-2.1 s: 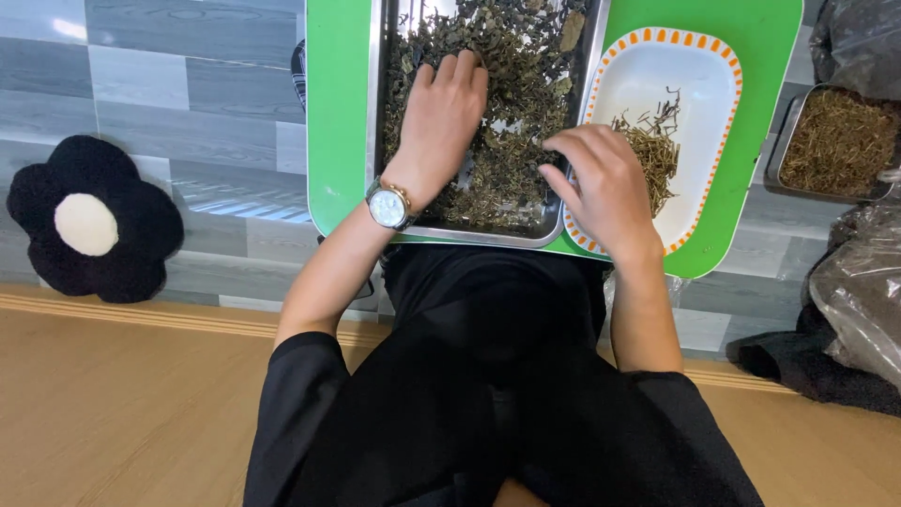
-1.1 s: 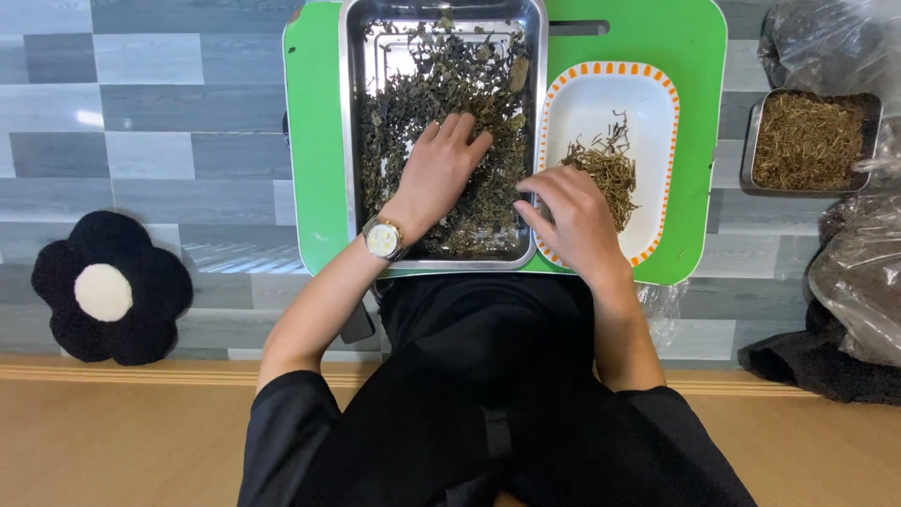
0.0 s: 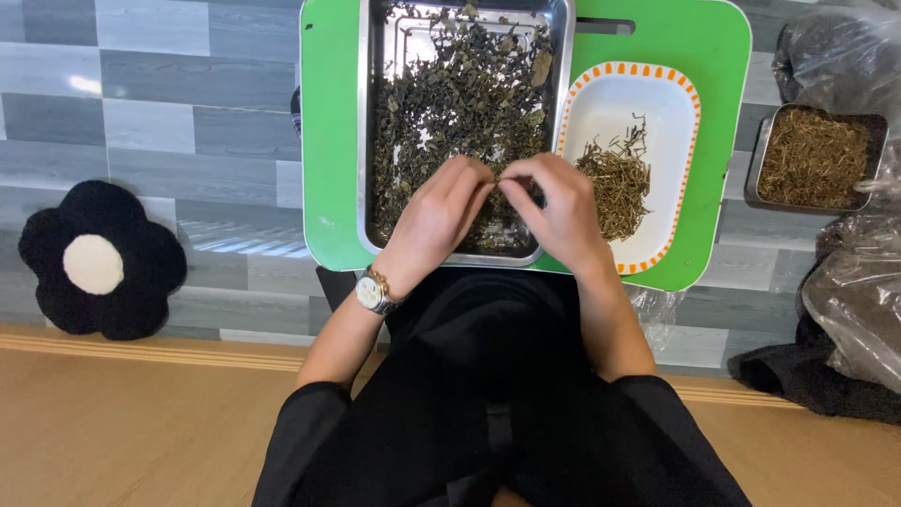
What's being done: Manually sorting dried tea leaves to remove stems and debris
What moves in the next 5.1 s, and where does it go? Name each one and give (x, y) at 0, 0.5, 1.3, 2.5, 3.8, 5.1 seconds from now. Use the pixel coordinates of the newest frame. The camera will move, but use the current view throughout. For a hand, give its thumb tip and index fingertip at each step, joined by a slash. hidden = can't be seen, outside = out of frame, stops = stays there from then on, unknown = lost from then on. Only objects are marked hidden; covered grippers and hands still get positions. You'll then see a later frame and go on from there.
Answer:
small dried tea stem: (497, 179) (505, 169) (499, 179) (528, 219) hidden hidden
left hand: (493, 184)/(494, 184) (502, 182)/(506, 169) (494, 179)/(493, 179) (507, 216)/(498, 220) (465, 76)/(484, 55) (460, 179)/(462, 180)
right hand: (504, 177)/(503, 177) (512, 161)/(513, 161) (505, 177)/(502, 178) (534, 215)/(537, 216) (588, 195)/(588, 199) (493, 170)/(495, 171)

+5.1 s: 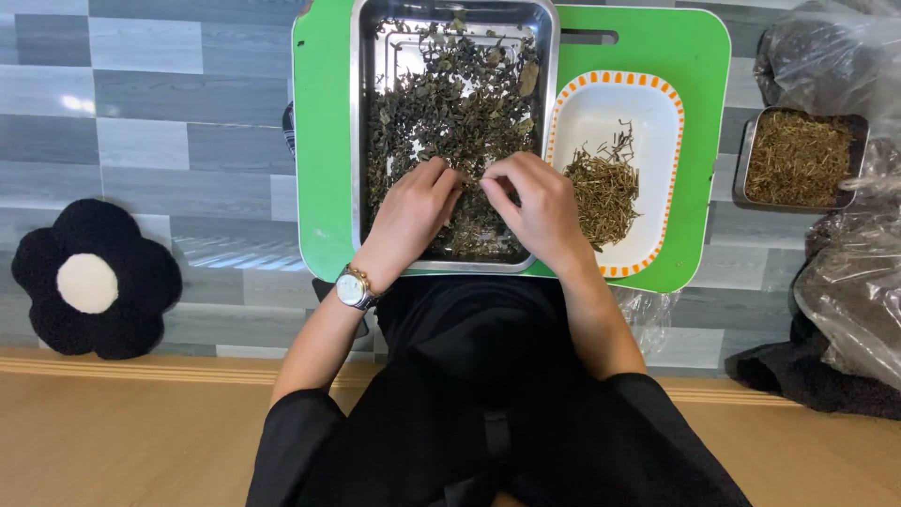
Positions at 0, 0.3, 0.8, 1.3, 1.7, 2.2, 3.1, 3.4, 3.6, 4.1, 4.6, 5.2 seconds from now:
pile of dark dried tea leaves: (453, 134) (453, 134) (459, 148) (456, 149) (454, 129) (454, 129) (463, 152) (467, 150) (464, 150) (459, 151) (458, 158) (451, 161)
small dried tea stem: hidden hidden hidden hidden (503, 185) (533, 187) hidden hidden hidden hidden hidden hidden
left hand: (453, 189)/(455, 190) (448, 184)/(445, 185) (436, 102)/(434, 103) (401, 106)/(424, 87) (498, 171)/(487, 173) (515, 171)/(506, 183) (447, 82)/(462, 74) (439, 94)/(467, 76) (413, 112)/(452, 94) (441, 113)/(429, 123) (449, 119)/(465, 90) (474, 211)/(493, 154)
right hand: (484, 179)/(486, 180) (495, 185)/(499, 189) (484, 198)/(489, 201) (490, 199)/(488, 196) (511, 185)/(509, 184) (543, 181)/(539, 184) (615, 197)/(614, 195) (602, 190)/(601, 189) (584, 184)/(583, 183) (564, 184)/(564, 187) (564, 190)/(565, 190) (557, 193)/(559, 191)

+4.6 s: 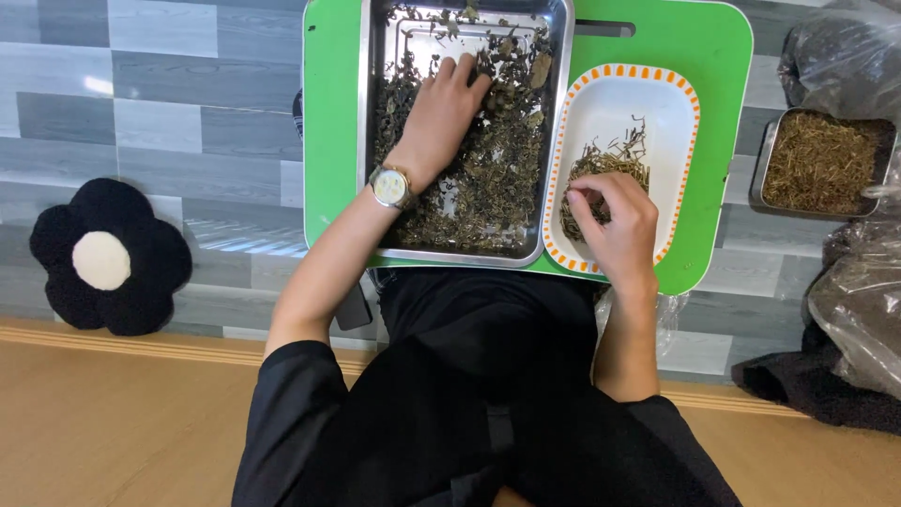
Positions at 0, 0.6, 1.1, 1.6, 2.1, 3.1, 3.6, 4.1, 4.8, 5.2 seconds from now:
pile of dark dried tea leaves: (469, 152) (461, 156) (465, 144) (459, 147) (460, 150) (430, 139) (453, 158) (450, 164) (450, 160) (448, 157)
left hand: (461, 113)/(478, 84) (481, 207)/(503, 150) (462, 166)/(487, 155) (483, 227)/(510, 180) (474, 211)/(483, 198) (432, 194)/(428, 189) (439, 198)/(441, 191) (396, 204)/(416, 192) (408, 191)/(411, 188) (411, 191)/(410, 190)
right hand: (573, 189)/(574, 189) (566, 191)/(568, 189) (571, 195)/(570, 194) (570, 195)/(569, 195) (520, 218)/(527, 193) (466, 219)/(469, 192) (478, 209)/(475, 196) (498, 158)/(504, 153) (486, 129)/(493, 130) (493, 141)/(494, 134)

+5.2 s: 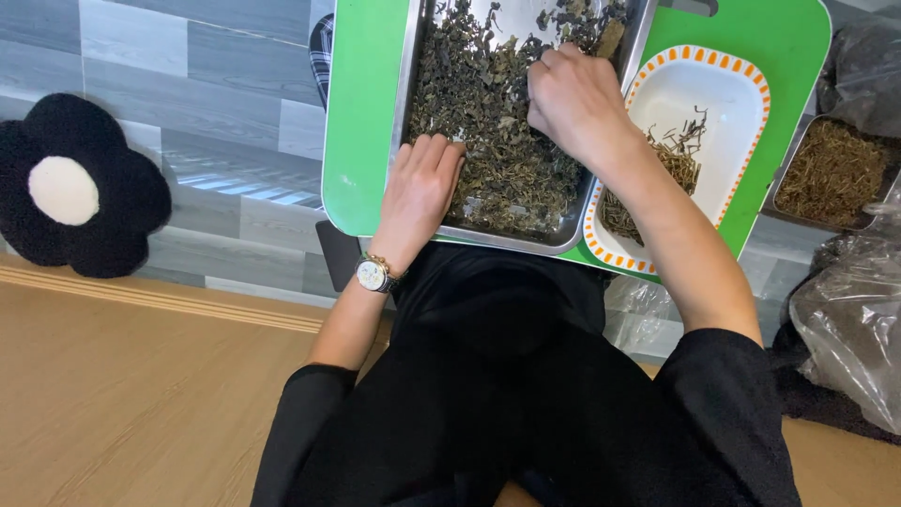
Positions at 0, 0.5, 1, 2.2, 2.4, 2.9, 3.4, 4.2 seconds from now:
left hand: (460, 156)/(458, 155) (462, 159)/(457, 155) (457, 114)/(465, 86) (460, 78)/(466, 64) (460, 72)/(468, 63) (480, 78)/(475, 71) (481, 122)/(477, 114) (440, 16)/outside
right hand: (547, 108)/(550, 101) (546, 111)/(547, 113) (539, 174)/(535, 175) (557, 185)/(555, 187) (549, 185)/(545, 179) (548, 181)/(541, 177) (541, 185)/(550, 188) (546, 190)/(559, 191)

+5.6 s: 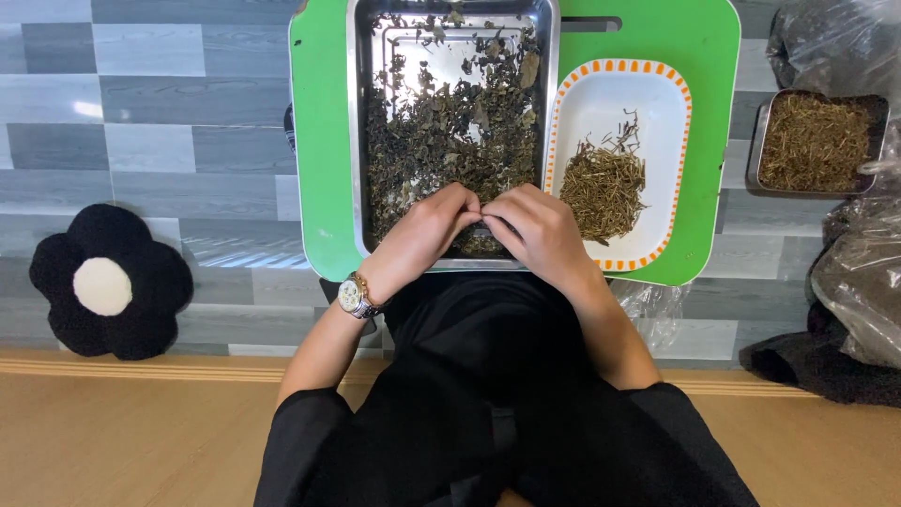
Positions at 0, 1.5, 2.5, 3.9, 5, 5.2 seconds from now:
pile of dark dried tea leaves: (450, 141) (505, 154) (503, 136) (456, 144) (449, 148) (448, 148)
left hand: (480, 214)/(472, 215) (492, 149)/(486, 113) (477, 220)/(479, 165) (447, 205)/(460, 168) (418, 187)/(422, 176) (418, 187)/(421, 175)
right hand: (486, 213)/(487, 217) (614, 192)/(620, 214) (508, 231)/(530, 184) (486, 201)/(486, 177) (485, 112)/(484, 95) (473, 124)/(468, 115)

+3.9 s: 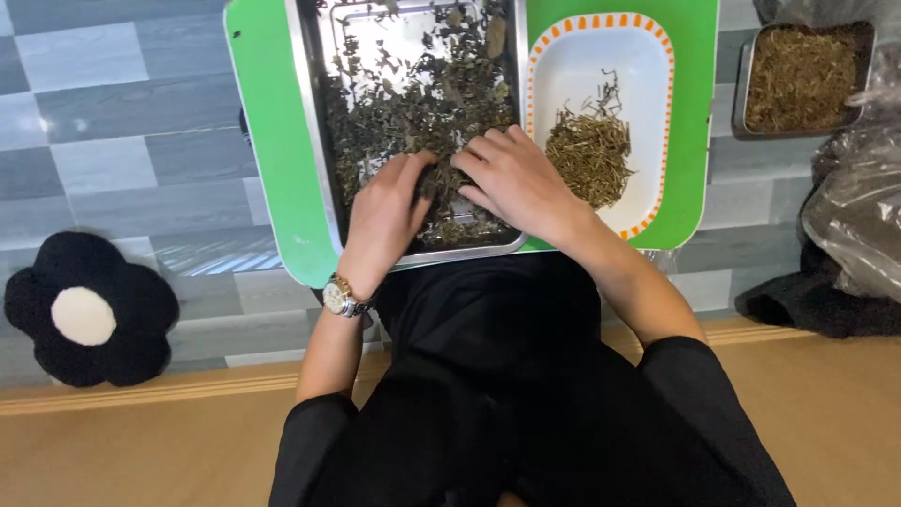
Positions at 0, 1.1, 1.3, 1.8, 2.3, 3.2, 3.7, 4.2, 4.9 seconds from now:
pile of dark dried tea leaves: (425, 134) (419, 138) (417, 138) (419, 139) (418, 138) (419, 138) (449, 131) (448, 120) (445, 127)
left hand: (425, 199)/(433, 159) (391, 184)/(394, 172) (391, 184)/(392, 171) (394, 183)/(392, 172) (395, 184)/(392, 172) (397, 183)/(393, 175) (455, 191)/(458, 134) (431, 164)/(436, 130) (428, 178)/(427, 170)
right hand: (465, 189)/(462, 165) (453, 93)/(449, 75) (441, 108)/(435, 99) (450, 111)/(438, 101) (446, 103)/(443, 99) (485, 122)/(488, 128) (545, 166)/(544, 169) (614, 168)/(611, 173) (632, 171)/(618, 169)

